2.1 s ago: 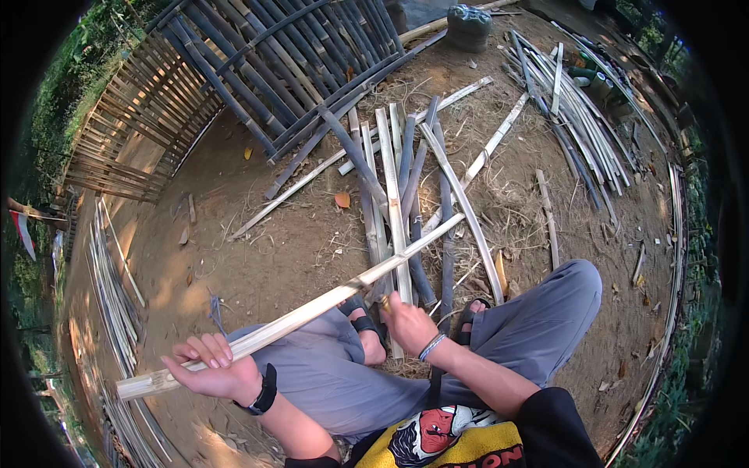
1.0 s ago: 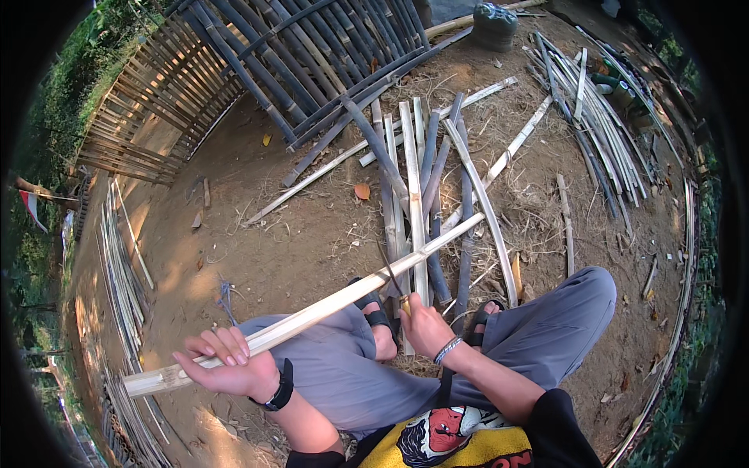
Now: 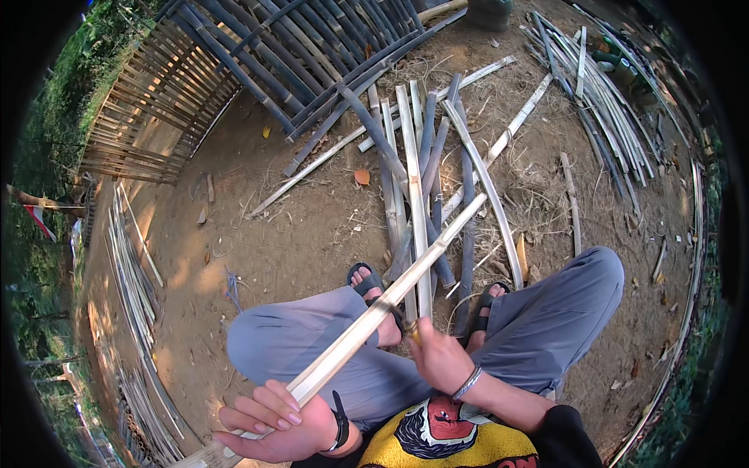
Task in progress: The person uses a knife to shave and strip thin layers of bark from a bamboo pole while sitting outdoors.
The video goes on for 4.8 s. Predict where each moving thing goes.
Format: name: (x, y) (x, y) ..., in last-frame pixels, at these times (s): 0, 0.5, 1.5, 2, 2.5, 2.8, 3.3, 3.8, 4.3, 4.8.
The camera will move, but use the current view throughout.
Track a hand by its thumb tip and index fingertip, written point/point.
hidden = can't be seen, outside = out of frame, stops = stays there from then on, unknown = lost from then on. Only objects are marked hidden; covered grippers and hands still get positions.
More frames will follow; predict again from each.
long pale bamboo strip: (357, 333) (374, 334) (382, 334) (380, 333) (382, 335) (380, 333) (382, 329) (387, 323) (386, 311) (372, 305)
knife with yellow handle: (400, 319) (407, 324) (428, 307) (379, 351) (413, 316) (414, 313) (434, 291) (383, 328) (426, 286) (412, 290)
left hand: (212, 431)/(259, 431) (221, 451)/(272, 448) (230, 465)/(283, 458) (232, 465)/(283, 458) (234, 460)/(285, 456) (230, 457)/(281, 453) outside/(282, 462) (225, 467)/(278, 460) (211, 449)/(265, 444) (198, 438)/(248, 434)
right hand: (409, 342)/(423, 333) (412, 343)/(426, 333) (435, 326)/(448, 318) (405, 376)/(420, 361) (427, 340)/(438, 329) (423, 340)/(436, 329) (446, 316)/(454, 306) (416, 355)/(426, 338) (437, 315)/(448, 304) (437, 318)/(439, 294)

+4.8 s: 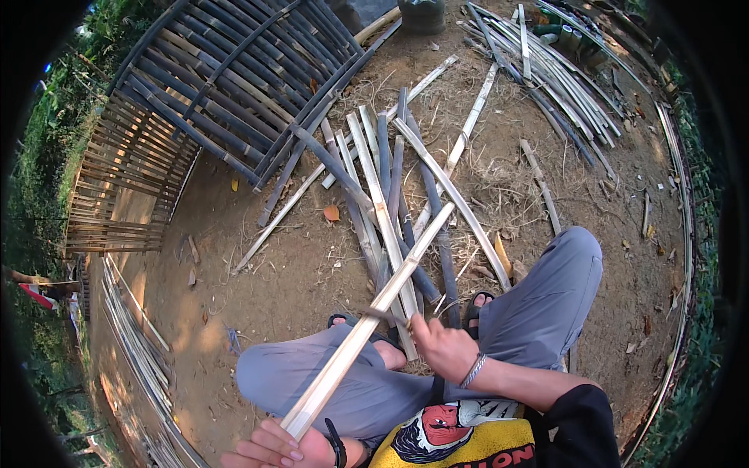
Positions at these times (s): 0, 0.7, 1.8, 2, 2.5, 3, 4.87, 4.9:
long pale bamboo strip: (348, 350) (346, 347) (354, 351) (362, 345) (350, 346) (342, 364) (333, 321) (336, 318)
knife with yellow handle: (396, 319) (413, 289) (402, 306) (433, 268) (414, 277) (411, 298) (430, 262) (440, 257)
left hand: outside outside/(261, 467) outside outside outside outside (165, 402)/(193, 411) (164, 401)/(192, 410)
right hand: (425, 340)/(422, 318) (420, 317)/(426, 302) (423, 330)/(428, 317) (452, 289)/(453, 279) (434, 294)/(436, 283) (435, 309)/(436, 301) (449, 276)/(451, 273) (452, 272)/(454, 269)

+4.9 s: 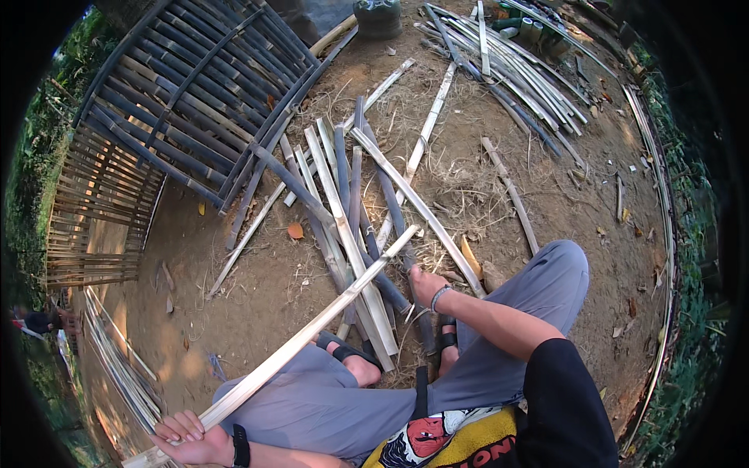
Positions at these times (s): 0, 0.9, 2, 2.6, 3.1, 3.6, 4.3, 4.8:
long pale bamboo strip: (300, 340) (303, 337) (305, 335) (303, 332) (302, 336) (302, 335) (306, 330) (310, 328)
knife with yellow handle: (405, 266) (387, 269) (401, 259) (398, 256) (373, 282) (385, 278) (411, 250) (402, 255)
right hand: (419, 280)/(420, 277) (403, 286)/(404, 278) (412, 277)/(414, 272) (415, 269)/(414, 263) (394, 298)/(393, 291) (404, 288)/(403, 281) (422, 264)/(423, 261) (416, 274)/(417, 264)

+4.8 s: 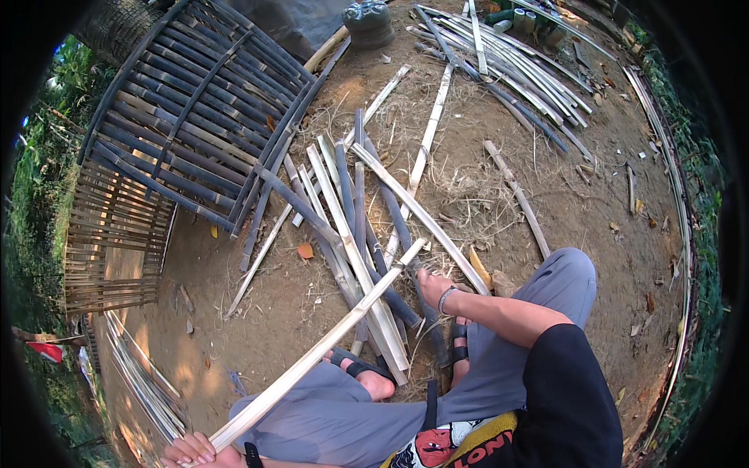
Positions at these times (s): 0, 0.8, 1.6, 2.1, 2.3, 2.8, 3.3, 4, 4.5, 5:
long pale bamboo strip: (316, 352) (304, 367) (256, 437) (209, 383) (263, 285) (415, 314) (425, 326) (447, 318) (448, 315) (450, 312)
knife with yellow handle: (411, 269) (560, 148) (556, 173) (553, 189) (564, 215) (584, 277) (576, 277) (552, 288) (529, 271) (533, 265)
left hand: (161, 456)/(186, 462) (167, 457)/(192, 462) (171, 461)/(199, 461) outside (174, 455)/(189, 445) (225, 414)/(243, 413) (235, 412)/(243, 405) (436, 339)/(436, 305) stops
right hand: (426, 287)/(426, 277) (527, 188)/(538, 208) (508, 329)/(510, 329) (520, 222)/(517, 224) (518, 229)/(514, 235) (544, 278)/(546, 285) (528, 275)/(537, 283) (541, 302)/(549, 295) (543, 288)/(552, 276) (547, 284)/(554, 274)

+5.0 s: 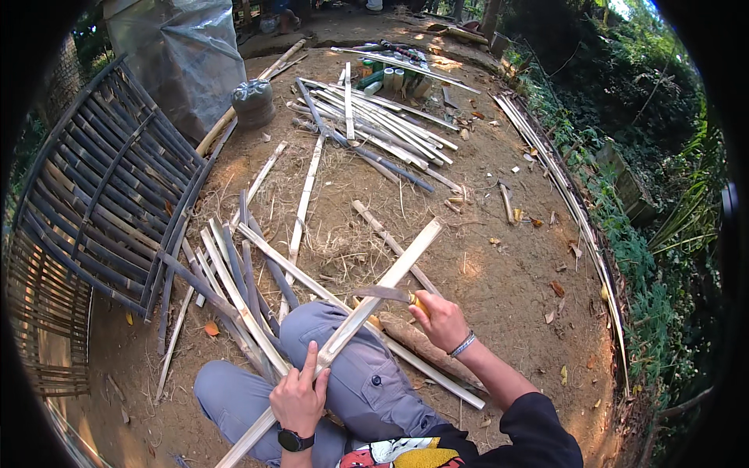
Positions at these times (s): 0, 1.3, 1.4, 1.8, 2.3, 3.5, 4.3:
knife with yellow handle: (396, 295) (406, 282) (417, 266) (410, 263) (403, 280) (416, 269) (483, 213)
right hand: (413, 306)/(419, 296) (418, 292)/(424, 285) (430, 272)/(436, 272) (422, 277)/(428, 266) (415, 294)/(422, 285) (426, 280)/(433, 271) (460, 233)/(456, 236)

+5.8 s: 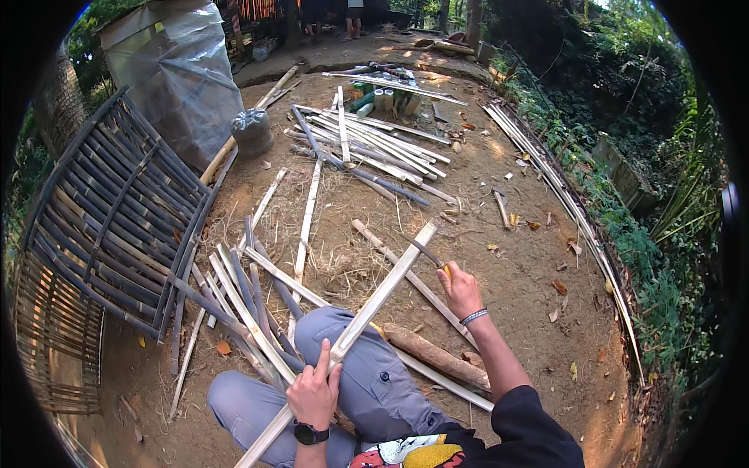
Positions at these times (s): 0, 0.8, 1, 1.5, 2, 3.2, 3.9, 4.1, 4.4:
knife with yellow handle: (434, 260) (436, 258) (410, 293) (420, 266) (414, 282) (415, 276) (408, 265) (411, 270) (397, 282)
right hand: (435, 272)/(446, 272) (439, 267)/(450, 270) (427, 292)/(439, 288) (428, 281)/(440, 283) (423, 291)/(436, 289) (429, 283)/(439, 276) (415, 279)/(428, 272) (420, 281)/(432, 278) (414, 284)/(427, 278)

